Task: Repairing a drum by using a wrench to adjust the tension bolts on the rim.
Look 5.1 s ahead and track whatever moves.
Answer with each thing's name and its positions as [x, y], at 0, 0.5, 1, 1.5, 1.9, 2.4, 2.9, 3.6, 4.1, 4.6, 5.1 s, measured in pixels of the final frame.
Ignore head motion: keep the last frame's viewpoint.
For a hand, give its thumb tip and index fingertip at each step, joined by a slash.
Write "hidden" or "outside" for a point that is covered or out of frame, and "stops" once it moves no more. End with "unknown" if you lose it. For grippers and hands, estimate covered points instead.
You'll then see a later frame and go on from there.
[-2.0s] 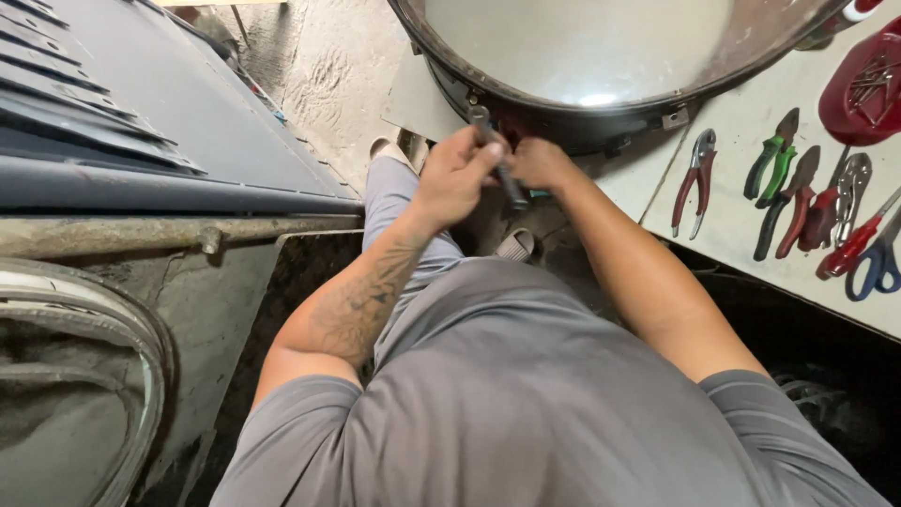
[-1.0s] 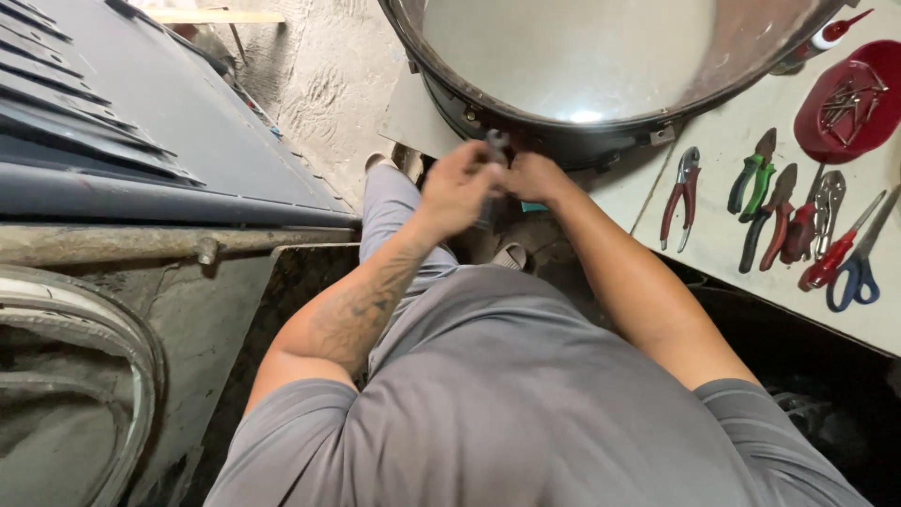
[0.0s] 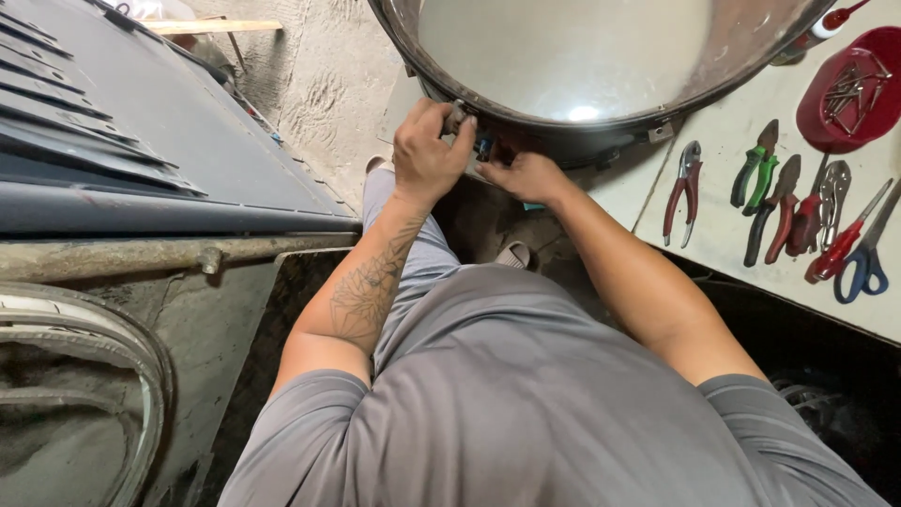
left hand: [468, 120]/[456, 117] [467, 121]/[457, 113] [468, 120]/[456, 118] [469, 124]/[456, 119] [467, 124]/[457, 119] [465, 124]/[458, 119] [467, 126]/[456, 121] [467, 123]/[455, 119] [466, 127]/[454, 120] [465, 125]/[456, 119] [463, 132]/[441, 133]
right hand: [484, 175]/[496, 178] [487, 179]/[492, 178] [478, 175]/[494, 181] [475, 170]/[495, 177] [480, 177]/[500, 185] [477, 173]/[504, 188] [477, 175]/[492, 176] [484, 178]/[499, 175] [480, 172]/[496, 178] [481, 180]/[492, 177] [471, 146]/[485, 176]

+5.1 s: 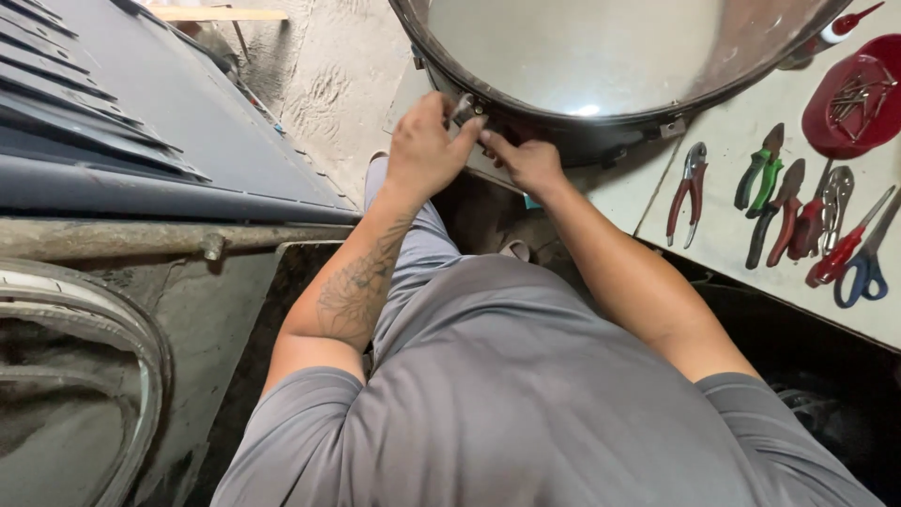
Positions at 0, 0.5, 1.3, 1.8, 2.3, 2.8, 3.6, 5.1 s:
metal wrench: [459, 111] [454, 113] [460, 131] [456, 110] [486, 164] [450, 117] [459, 118] [473, 107]
left hand: [474, 121]/[452, 122] [450, 120]/[456, 102] [460, 139]/[464, 129] [451, 108]/[457, 102] [496, 145]/[493, 143] [445, 118]/[450, 111] [464, 115]/[463, 126] [482, 108]/[469, 99]
right hand: [481, 136]/[494, 168] [485, 127]/[489, 153] [484, 123]/[489, 153] [486, 124]/[492, 153] [494, 133]/[497, 157] [489, 123]/[491, 149] stops

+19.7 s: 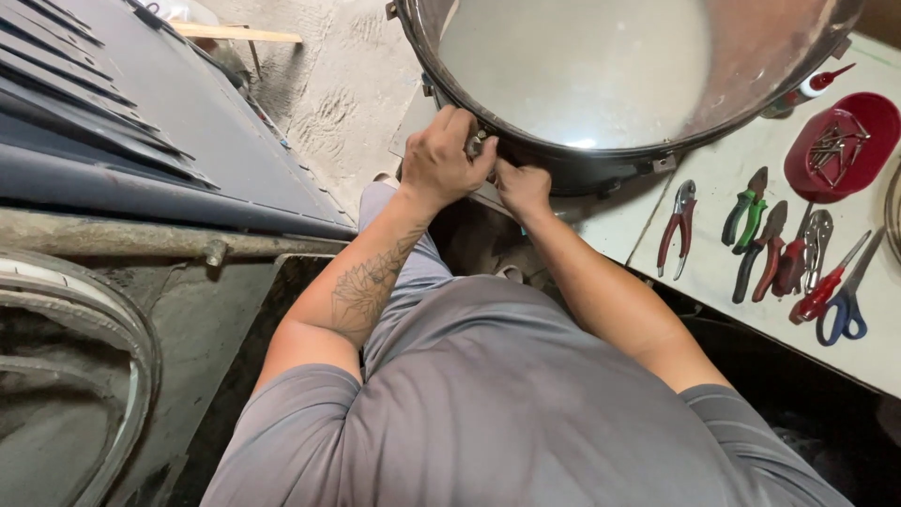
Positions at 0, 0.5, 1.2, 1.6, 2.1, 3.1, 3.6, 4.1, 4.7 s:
metal wrench: [474, 145] [477, 147] [480, 149] [505, 181] [598, 201] [560, 113] [559, 102] [605, 153] [558, 222]
large black drum: [611, 75] [611, 75] [611, 75] [644, 71] [658, 52] [627, 64] [640, 81] stops
left hand: [493, 138]/[471, 138] [496, 140]/[474, 135] [488, 144]/[476, 132] [516, 175]/[503, 163] [612, 181]/[591, 176] [611, 172]/[609, 165] [613, 173]/[604, 167] [610, 165]/[593, 144] [558, 230]/[553, 220]
right hand: [494, 155]/[495, 178] [493, 160]/[493, 177] [484, 162]/[494, 178] [504, 188]/[516, 196] [573, 188]/[581, 174] [598, 182]/[599, 178] [608, 177]/[613, 175] [614, 181]/[617, 177] [757, 214]/[743, 221]

